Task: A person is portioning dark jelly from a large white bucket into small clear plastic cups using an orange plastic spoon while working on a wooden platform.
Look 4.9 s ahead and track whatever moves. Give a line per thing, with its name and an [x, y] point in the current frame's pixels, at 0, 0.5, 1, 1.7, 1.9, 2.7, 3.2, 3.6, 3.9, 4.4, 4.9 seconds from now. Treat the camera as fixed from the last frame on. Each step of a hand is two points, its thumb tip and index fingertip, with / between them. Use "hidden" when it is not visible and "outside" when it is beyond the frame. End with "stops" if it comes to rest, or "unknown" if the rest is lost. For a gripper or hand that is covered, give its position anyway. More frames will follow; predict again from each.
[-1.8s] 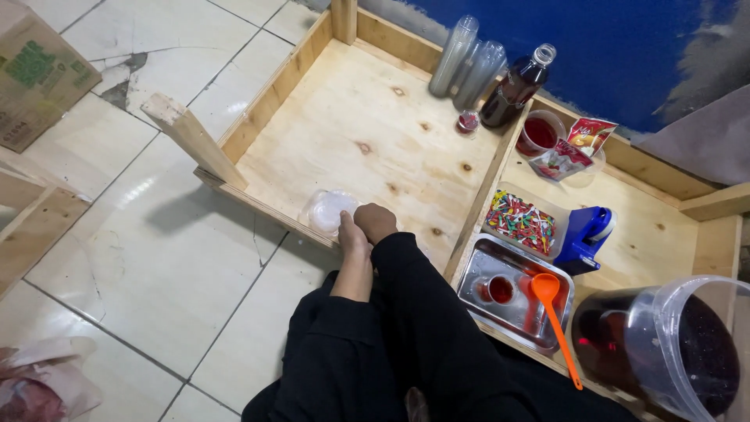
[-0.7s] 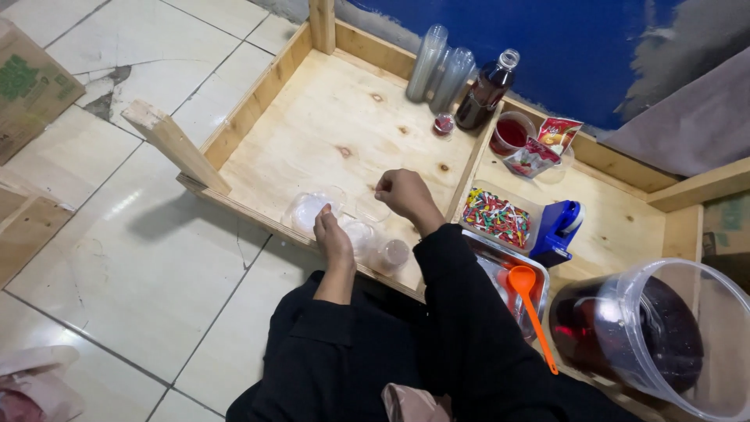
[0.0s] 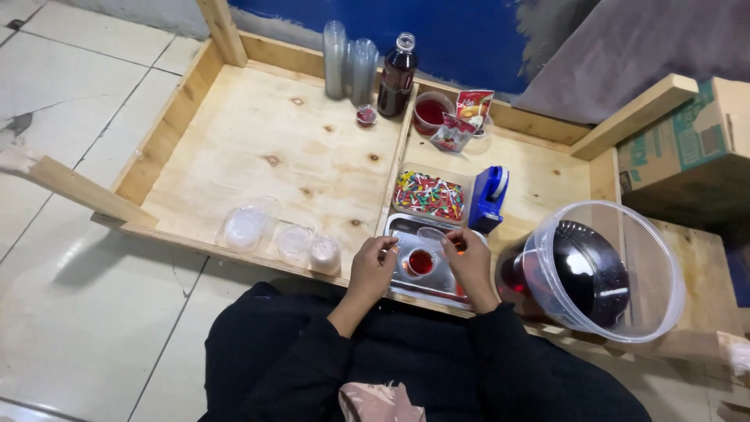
clear plastic cup lid: [431, 234] [427, 254] stops
left hand: [397, 251]/[399, 242] [413, 266]/[415, 251] [415, 270]/[416, 253] [420, 267]/[419, 246] [423, 268]/[418, 244] [419, 267]/[408, 246] [421, 259]/[408, 242] [417, 249]/[414, 238] [417, 249]/[415, 235] [414, 254]/[409, 240] [419, 259]/[407, 239]
right hand: [442, 243]/[447, 239] [429, 270]/[433, 268] [423, 277]/[428, 272] [438, 263]/[441, 258] [434, 263]/[444, 252] [424, 271]/[439, 252] [426, 255]/[434, 251] [429, 254]/[434, 251] [428, 256]/[432, 253] [432, 251]/[441, 248] [431, 261]/[439, 254]

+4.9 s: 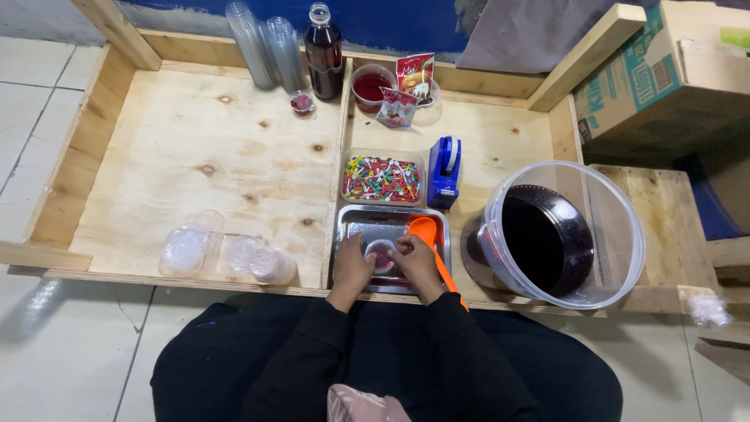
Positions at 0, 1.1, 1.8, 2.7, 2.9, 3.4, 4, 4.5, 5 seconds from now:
left hand: [374, 255]/[360, 236] [376, 254]/[364, 238] [376, 246]/[373, 234] [376, 266]/[362, 245] [375, 267]/[361, 244] [371, 263]/[362, 262] [376, 258]/[364, 241] stops
right hand: [389, 254]/[397, 244] [388, 253]/[395, 245] [387, 249]/[391, 246] [382, 269]/[390, 252] [382, 270]/[391, 252] [387, 260]/[387, 244] [382, 264]/[391, 244] [383, 263]/[391, 247] [392, 256]/[397, 243]

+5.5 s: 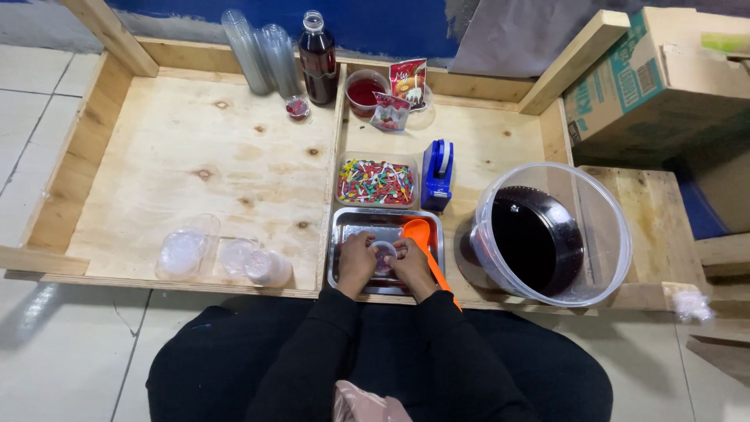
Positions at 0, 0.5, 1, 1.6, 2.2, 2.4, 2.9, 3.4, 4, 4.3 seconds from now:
left hand: [375, 249]/[373, 242] [372, 261]/[367, 243] [369, 250]/[359, 236] [369, 251]/[367, 236] [372, 254]/[361, 241] [373, 251]/[364, 237] [373, 251]/[371, 239] [370, 253]/[358, 243] [373, 249]/[363, 236] [373, 250]/[364, 236]

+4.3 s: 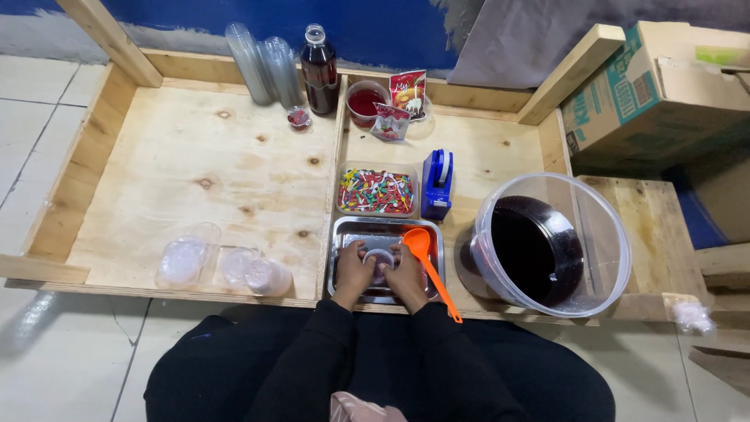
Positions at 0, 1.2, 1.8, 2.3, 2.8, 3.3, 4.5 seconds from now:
left hand: [373, 260]/[364, 245] [373, 253]/[364, 234] [374, 264]/[364, 245] [376, 255]/[364, 235] [375, 257]/[368, 237] [373, 262]/[361, 241] [371, 224]/[367, 210]
right hand: [380, 269]/[391, 251] [380, 268]/[393, 249] [387, 258]/[398, 242] [383, 267]/[398, 251] [385, 261]/[398, 246] [386, 256]/[398, 245] [389, 225]/[391, 219]

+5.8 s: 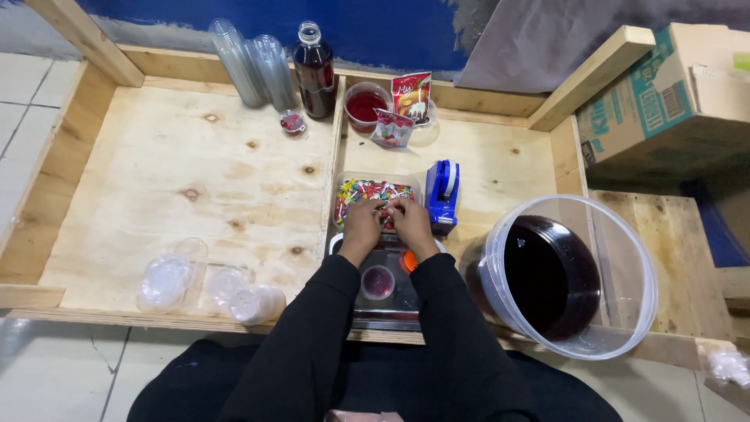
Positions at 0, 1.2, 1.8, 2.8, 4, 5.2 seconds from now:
tiny plastic spoon: [386, 211] [377, 282] [370, 276] hidden hidden [392, 270]
strip of clear tape: hidden hidden hidden hidden [436, 232] [397, 268]
left hand: [378, 213]/[382, 206] [371, 288]/[374, 286] [378, 276]/[374, 274] [439, 212]/[437, 213] [429, 236]/[433, 237] [388, 277]/[392, 276]
right hand: [388, 211]/[386, 209] [381, 285]/[382, 282] [422, 255]/[421, 255] [444, 212]/[446, 213] [437, 232]/[437, 237] [401, 268]/[400, 271]

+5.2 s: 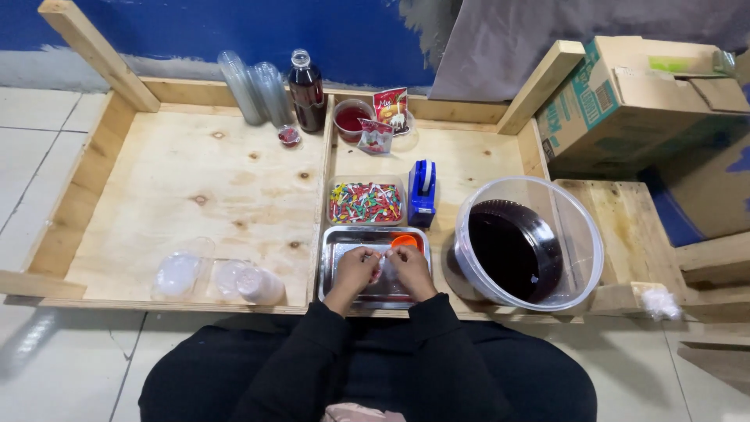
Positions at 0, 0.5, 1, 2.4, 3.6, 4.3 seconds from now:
tiny plastic spoon: [380, 254] [366, 267] stops
strip of clear tape: [384, 252] [367, 269] stops
left hand: [376, 259]/[380, 259] [357, 273]/[360, 272] [359, 277]/[362, 278] [361, 278]/[360, 280] [363, 276]/[353, 276] [361, 273]/[355, 275]
right hand: [388, 253]/[387, 256] [377, 270]/[376, 269] [370, 270]/[371, 263] [367, 264]/[368, 265] [365, 265]/[369, 254] [367, 258]/[369, 252]

